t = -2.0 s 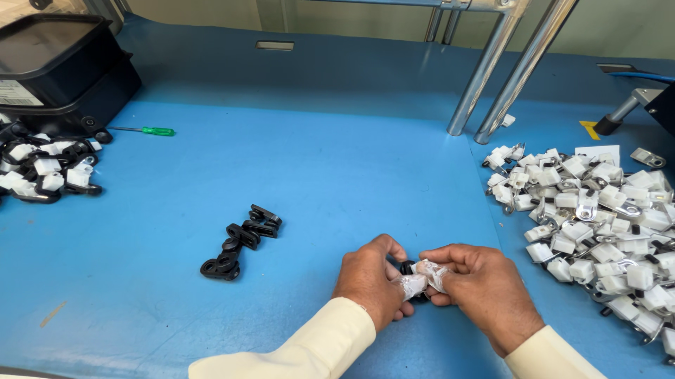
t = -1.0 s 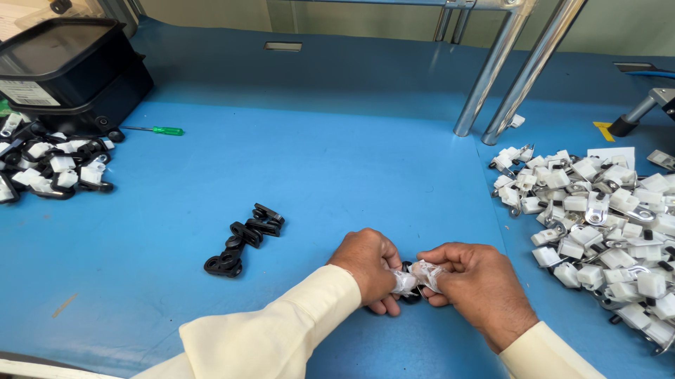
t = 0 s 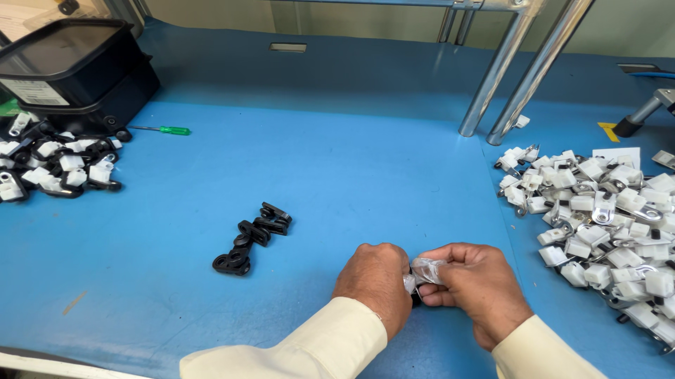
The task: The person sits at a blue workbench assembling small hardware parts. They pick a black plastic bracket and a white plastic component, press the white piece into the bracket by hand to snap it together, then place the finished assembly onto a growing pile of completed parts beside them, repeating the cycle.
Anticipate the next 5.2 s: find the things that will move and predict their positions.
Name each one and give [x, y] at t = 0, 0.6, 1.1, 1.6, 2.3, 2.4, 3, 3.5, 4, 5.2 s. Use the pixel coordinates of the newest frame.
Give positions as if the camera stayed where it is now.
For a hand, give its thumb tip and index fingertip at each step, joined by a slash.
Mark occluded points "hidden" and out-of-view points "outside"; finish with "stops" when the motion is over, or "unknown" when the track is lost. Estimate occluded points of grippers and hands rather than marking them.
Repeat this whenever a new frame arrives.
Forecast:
black bracket with white insert: [413, 286] [410, 275] [422, 282] [418, 282] [424, 278] [423, 277] [418, 273] [419, 272] [441, 294] [442, 283]
left hand: [399, 291]/[401, 285] [409, 286]/[404, 258] [417, 300]/[419, 264] [409, 298]/[413, 267] [415, 298]/[417, 265] [411, 298]/[416, 265] [423, 282]/[410, 260] [427, 277]/[408, 257] [416, 294]/[428, 275] [431, 298]/[437, 271]
right hand: [428, 261]/[420, 265] [429, 260]/[423, 261] [437, 284]/[429, 290] [448, 307]/[432, 281] [448, 300]/[437, 293] [451, 294]/[437, 293] [459, 284]/[436, 290] [459, 283]/[438, 286] [462, 289]/[448, 294] [469, 284]/[457, 291]

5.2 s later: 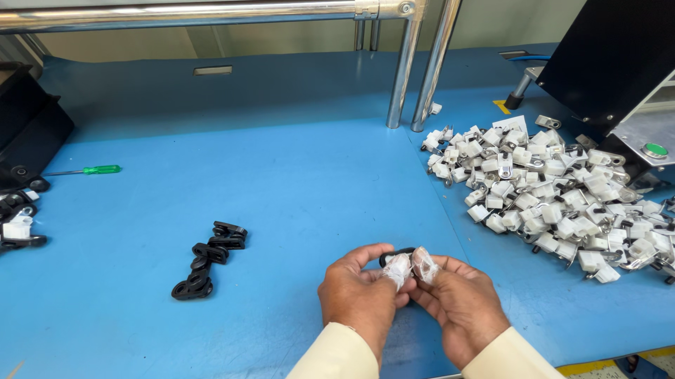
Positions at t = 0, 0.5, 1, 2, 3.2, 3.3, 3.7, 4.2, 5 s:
black bracket with white insert: [399, 259] [408, 259] [403, 255] [381, 253] [382, 272] [381, 271] [382, 279] [369, 268] [360, 259]
left hand: [391, 274]/[391, 249] [397, 260]/[397, 257] [393, 252]/[393, 254] [374, 269]/[371, 244] [369, 276]/[363, 247] [365, 276]/[365, 248] [367, 280]/[368, 257] [358, 268]/[357, 249] [323, 245]/[333, 247]
right hand: [421, 255]/[413, 264] [424, 260]/[414, 268] [430, 263]/[412, 265] [410, 249]/[397, 255] [392, 257]/[381, 259] [394, 252]/[382, 258] [396, 266]/[388, 271] [403, 259]/[394, 253] [382, 261]/[366, 258]

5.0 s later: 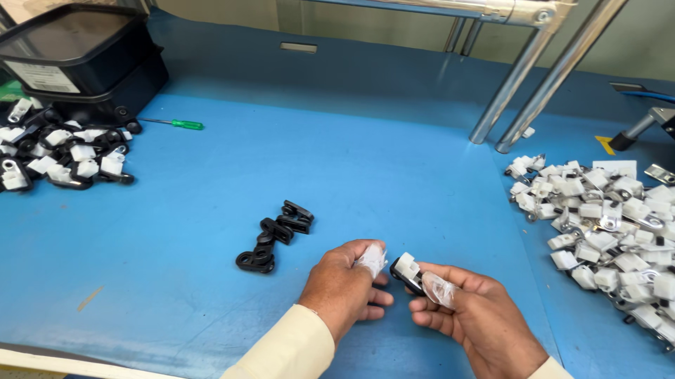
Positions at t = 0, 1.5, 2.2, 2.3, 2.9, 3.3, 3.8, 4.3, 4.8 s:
black bracket with white insert: [408, 273] [41, 183] hidden hidden hidden hidden hidden hidden hidden
black plastic bracket: [298, 211] [298, 211] [315, 208] [332, 202] [405, 279] [419, 302] stops
white plastic component with metal tab: [562, 241] [562, 241] [562, 241] [562, 241] [562, 241] [567, 238] [493, 277] [499, 267] [470, 292]
left hand: [377, 250]/[384, 253] [57, 150]/[64, 139] [83, 163]/[76, 144] [126, 159]/[127, 137] [393, 270]/[405, 263] [406, 300]/[410, 282] [405, 297]/[409, 287] [402, 296]/[403, 287] [406, 293]/[400, 294]
right hand: [433, 281]/[414, 273] [366, 285]/[357, 267] [353, 213]/[342, 209] [370, 212]/[362, 208] [558, 280]/[568, 255] [590, 238]/[589, 228] [511, 293]/[513, 259] [488, 276]/[498, 252] [468, 302]/[473, 273]

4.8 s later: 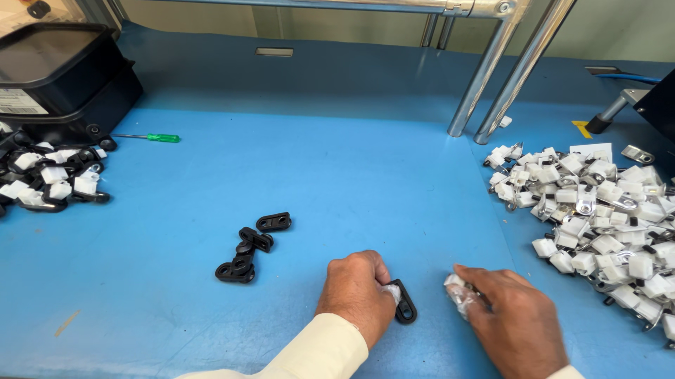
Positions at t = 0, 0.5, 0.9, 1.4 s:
black plastic bracket: [403, 301] [435, 301] [436, 305] [429, 297]
white plastic component with metal tab: [456, 284] [448, 287] [446, 289] [438, 292]
left hand: [394, 291]/[388, 292] [416, 289]/[412, 292] [420, 292]/[415, 295] [416, 284]/[415, 286]
right hand: [458, 294]/[460, 265] [453, 296]/[457, 271] [442, 294]/[452, 272] [438, 306]/[437, 277]

